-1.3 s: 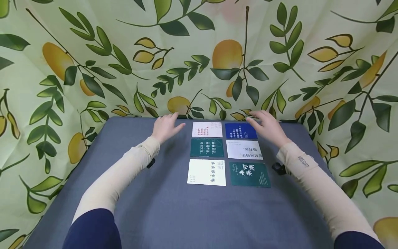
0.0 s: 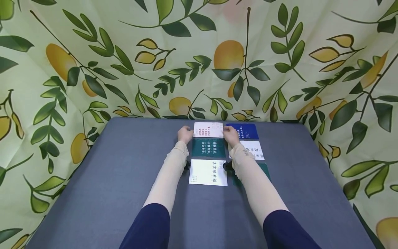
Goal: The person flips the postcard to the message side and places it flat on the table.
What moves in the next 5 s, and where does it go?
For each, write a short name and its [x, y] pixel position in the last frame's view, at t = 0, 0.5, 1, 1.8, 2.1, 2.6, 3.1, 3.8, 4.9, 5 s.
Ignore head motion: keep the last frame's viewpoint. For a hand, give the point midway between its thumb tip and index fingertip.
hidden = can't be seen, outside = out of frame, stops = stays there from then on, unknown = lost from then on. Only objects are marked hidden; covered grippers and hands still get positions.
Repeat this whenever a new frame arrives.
pale pink postcard with red text: [208, 130] [209, 130] [208, 127] [213, 125] [213, 122] [211, 126] [209, 128] stops
left hand: [193, 129] [195, 127] [193, 124] [201, 120] [201, 119] [200, 127] [199, 131] [199, 134] [195, 130] [196, 130]
right hand: [227, 129] [226, 130] [227, 128] [230, 122] [229, 122] [225, 129] [223, 133] [224, 134] [225, 131] [225, 130]

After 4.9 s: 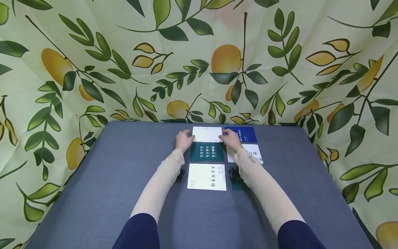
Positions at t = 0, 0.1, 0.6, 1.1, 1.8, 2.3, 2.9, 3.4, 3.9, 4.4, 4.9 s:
left hand: [193, 133] [194, 134] [194, 139] [195, 150] [195, 152] [192, 151] [193, 151] [191, 149] [191, 146] [192, 147] [195, 151]
right hand: [223, 134] [223, 133] [224, 139] [222, 148] [222, 150] [225, 148] [225, 148] [226, 146] [227, 143] [225, 144] [223, 152]

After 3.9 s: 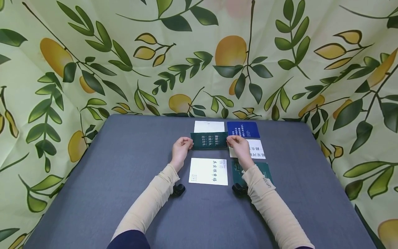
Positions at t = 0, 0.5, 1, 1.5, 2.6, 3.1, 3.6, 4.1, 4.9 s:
cream postcard with green calligraphy: [208, 172] [208, 172] [208, 172] [208, 172] [208, 172] [208, 172] [207, 171] [208, 167] [211, 158]
left hand: [193, 141] [195, 142] [197, 146] [198, 147] [195, 148] [192, 159] [194, 164] [191, 164] [194, 156]
right hand: [230, 138] [227, 140] [225, 147] [225, 148] [225, 148] [226, 163] [225, 170] [228, 165] [232, 156]

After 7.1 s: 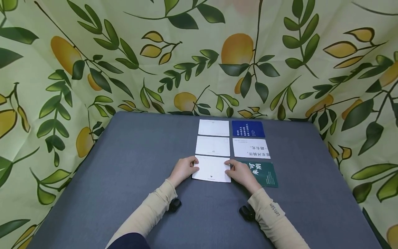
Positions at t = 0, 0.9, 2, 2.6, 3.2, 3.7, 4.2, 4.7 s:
cream postcard with green calligraphy: [211, 169] [212, 169] [220, 174] stops
left hand: [199, 168] [211, 157] [242, 127] [242, 127] [237, 122] [239, 121] [236, 127] [239, 135]
right hand: [227, 168] [232, 158] [267, 127] [270, 128] [269, 123] [269, 120] [268, 127] [267, 133]

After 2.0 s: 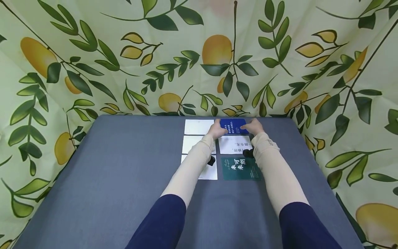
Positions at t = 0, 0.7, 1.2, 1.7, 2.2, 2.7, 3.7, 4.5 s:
left hand: [226, 125] [226, 125] [221, 120] [222, 120] [221, 126] [223, 133] [222, 138] [227, 144]
right hand: [250, 124] [252, 125] [251, 120] [251, 118] [250, 124] [250, 130] [250, 132] [253, 136]

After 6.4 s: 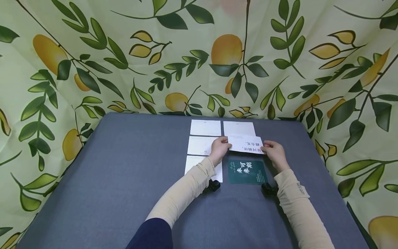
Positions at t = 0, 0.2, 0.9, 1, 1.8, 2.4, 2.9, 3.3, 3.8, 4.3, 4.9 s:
left hand: [232, 142] [233, 143] [234, 141] [234, 139] [234, 143] [233, 149] [231, 150] [234, 153] [234, 154] [238, 170] [233, 162]
right hand: [267, 145] [268, 145] [270, 142] [270, 141] [266, 143] [261, 148] [260, 148] [262, 148] [266, 157] [269, 167] [268, 169]

